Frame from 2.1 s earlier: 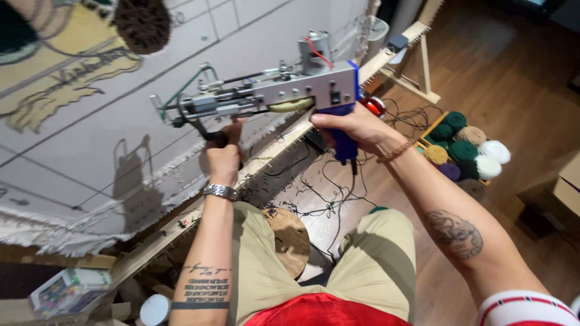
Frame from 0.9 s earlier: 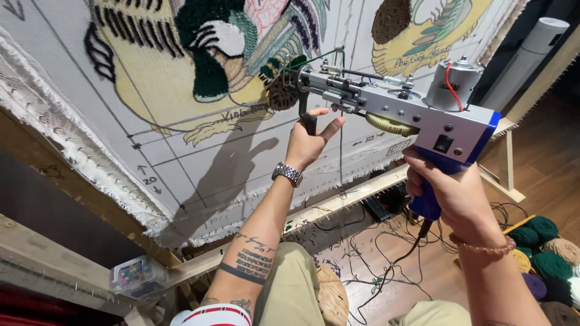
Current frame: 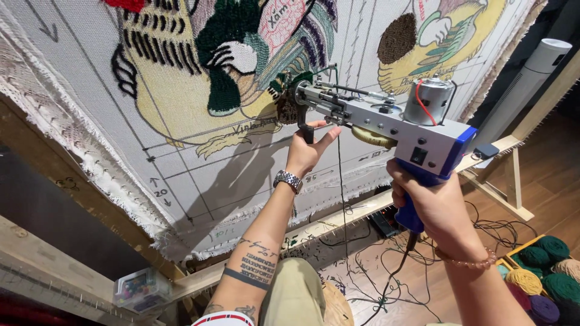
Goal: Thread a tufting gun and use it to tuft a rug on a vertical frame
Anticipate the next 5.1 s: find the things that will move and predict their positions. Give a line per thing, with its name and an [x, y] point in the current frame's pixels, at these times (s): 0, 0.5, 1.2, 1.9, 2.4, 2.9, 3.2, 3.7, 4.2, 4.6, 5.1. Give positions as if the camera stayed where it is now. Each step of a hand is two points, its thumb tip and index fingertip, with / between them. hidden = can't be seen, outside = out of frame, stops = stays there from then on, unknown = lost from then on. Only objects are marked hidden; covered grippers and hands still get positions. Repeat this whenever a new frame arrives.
silver and blue tufting gun: [381, 121] [348, 118] [346, 109] [416, 139] [436, 140] [416, 138] [399, 138] [394, 133] [369, 122] [345, 110] [344, 105]
left hand: [337, 130]/[327, 126] [321, 122]/[311, 120] [321, 109]/[312, 109] [355, 141]/[360, 139] [293, 82]/[301, 86] [329, 150]/[338, 129] [351, 144]/[352, 143] [350, 139]/[349, 138] [338, 126]/[334, 126] [324, 115]/[321, 113] [323, 106]/[322, 106]
right hand: [390, 170]/[396, 167] [346, 159]/[350, 169] [344, 144]/[347, 147] [420, 190]/[422, 185] [438, 190]/[443, 183] [424, 190]/[426, 183] [410, 187]/[411, 174] [402, 180]/[401, 171] [374, 168]/[377, 163] [346, 148]/[354, 158] [345, 135]/[355, 141]

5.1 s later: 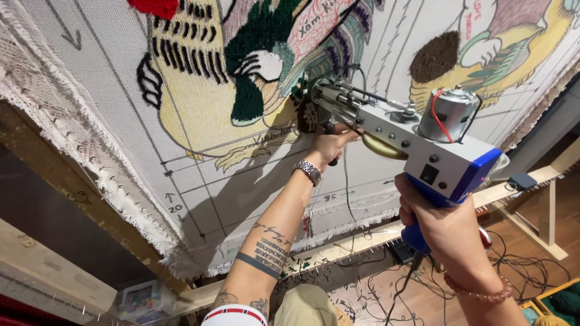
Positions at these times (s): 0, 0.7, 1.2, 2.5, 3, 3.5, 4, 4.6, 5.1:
silver and blue tufting gun: [391, 136] [499, 185] [469, 175] [394, 141] [437, 171] [456, 179] [419, 156] [392, 138] [409, 143]
left hand: [361, 131]/[358, 129] [415, 174]/[405, 185] [399, 170]/[399, 169] [361, 139]/[353, 142] [383, 162]/[375, 161] [392, 172]/[385, 170] [378, 153]/[366, 149] [361, 135]/[349, 152] [370, 140]/[365, 141]
right hand: [400, 180]/[411, 188] [522, 254]/[513, 237] [492, 241]/[484, 230] [400, 192]/[399, 189] [444, 229]/[437, 219] [467, 245]/[463, 239] [430, 216]/[427, 207] [399, 191]/[396, 187] [418, 196]/[411, 184]

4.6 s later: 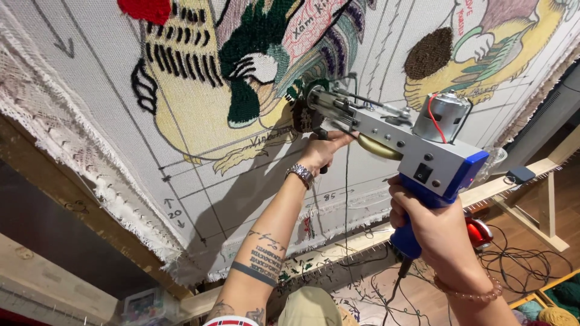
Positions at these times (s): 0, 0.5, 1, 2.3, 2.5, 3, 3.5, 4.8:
silver and blue tufting gun: [388, 136] [405, 140] [483, 172] [501, 187] [471, 177] [458, 169] [429, 158] [435, 156]
left hand: [357, 134]/[345, 151] [366, 138]/[361, 139] [404, 166]/[402, 164] [357, 171]/[365, 147] [394, 179]/[387, 160] [395, 167]/[391, 164] [384, 156]/[373, 153] [385, 153]/[383, 154]
right hand: [397, 189]/[394, 185] [416, 193]/[409, 181] [497, 238]/[491, 224] [517, 253]/[506, 237] [502, 248]/[497, 232] [484, 232]/[480, 216] [447, 222]/[440, 208] [454, 211]/[442, 194]

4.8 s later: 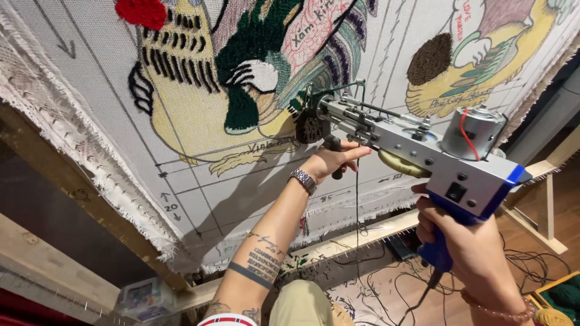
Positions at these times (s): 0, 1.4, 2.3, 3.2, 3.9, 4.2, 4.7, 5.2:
silver and blue tufting gun: [414, 154] [472, 192] [462, 199] [431, 170] [400, 156] [378, 145] [374, 140] [429, 166]
left hand: [370, 151]/[369, 152] [338, 141]/[332, 135] [323, 140]/[320, 123] [377, 167]/[372, 167] [364, 156]/[356, 154] [350, 143]/[338, 147] [348, 135]/[342, 137] [371, 159]/[347, 161]
right hand: [425, 205]/[417, 190] [481, 252]/[473, 237] [470, 260]/[460, 246] [444, 234]/[434, 219] [412, 213]/[406, 202] [385, 196]/[381, 187] [375, 184]/[373, 181] [431, 221]/[432, 215]

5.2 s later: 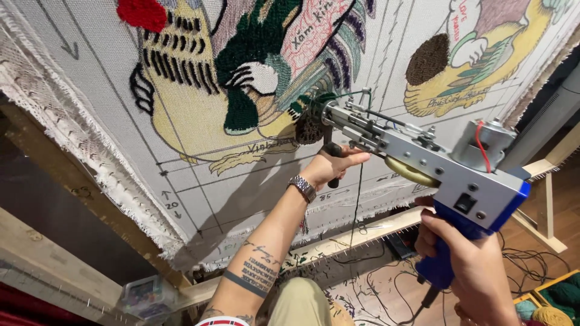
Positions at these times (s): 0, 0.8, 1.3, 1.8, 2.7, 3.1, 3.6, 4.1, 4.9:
silver and blue tufting gun: [422, 162] [485, 200] [470, 217] [477, 222] [473, 252] [455, 275] [391, 290] [364, 284] [346, 263]
left hand: [367, 156]/[344, 158] [336, 143]/[327, 103] [312, 95]/[313, 83] [317, 96]/[315, 84] [335, 160]/[338, 157] [380, 263]/[372, 242] [330, 284]/[330, 280] [310, 279]/[314, 298] [299, 280]/[303, 269]
right hand: [423, 214]/[425, 209] [485, 259]/[475, 247] [479, 275]/[469, 254] [481, 281]/[469, 265] [477, 303]/[466, 286] outside outside outside [376, 313]/[379, 303]

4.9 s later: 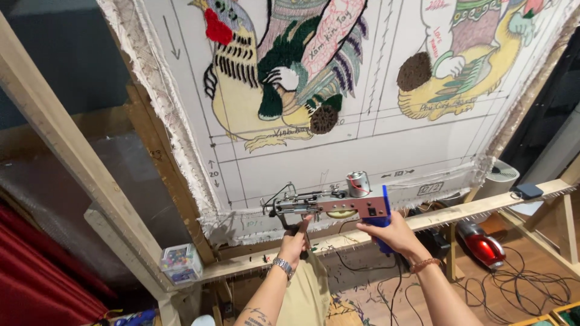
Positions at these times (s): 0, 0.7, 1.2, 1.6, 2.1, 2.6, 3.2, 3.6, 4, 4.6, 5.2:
silver and blue tufting gun: [342, 205] [340, 210] [342, 210] [345, 210] [383, 186] [410, 145] [421, 141] [428, 157] [424, 160] [407, 136] [396, 119]
left hand: [307, 221]/[311, 218] [311, 229]/[312, 228] [314, 231]/[313, 231] [314, 231]/[311, 231] [338, 195]/[335, 195] [360, 149]/[359, 149] [364, 151]/[363, 152] [362, 158]/[363, 157] [365, 158]/[364, 159] [364, 136]/[367, 137] [357, 122]/[359, 123]
right hand: [358, 228]/[363, 227] [351, 229]/[364, 236] [353, 229]/[365, 238] [355, 229]/[365, 238] [412, 214]/[407, 210] [448, 179]/[435, 169] [454, 171]/[443, 181] [440, 193]/[438, 201] [428, 197]/[422, 196] [410, 168]/[409, 165] [394, 147]/[399, 144]

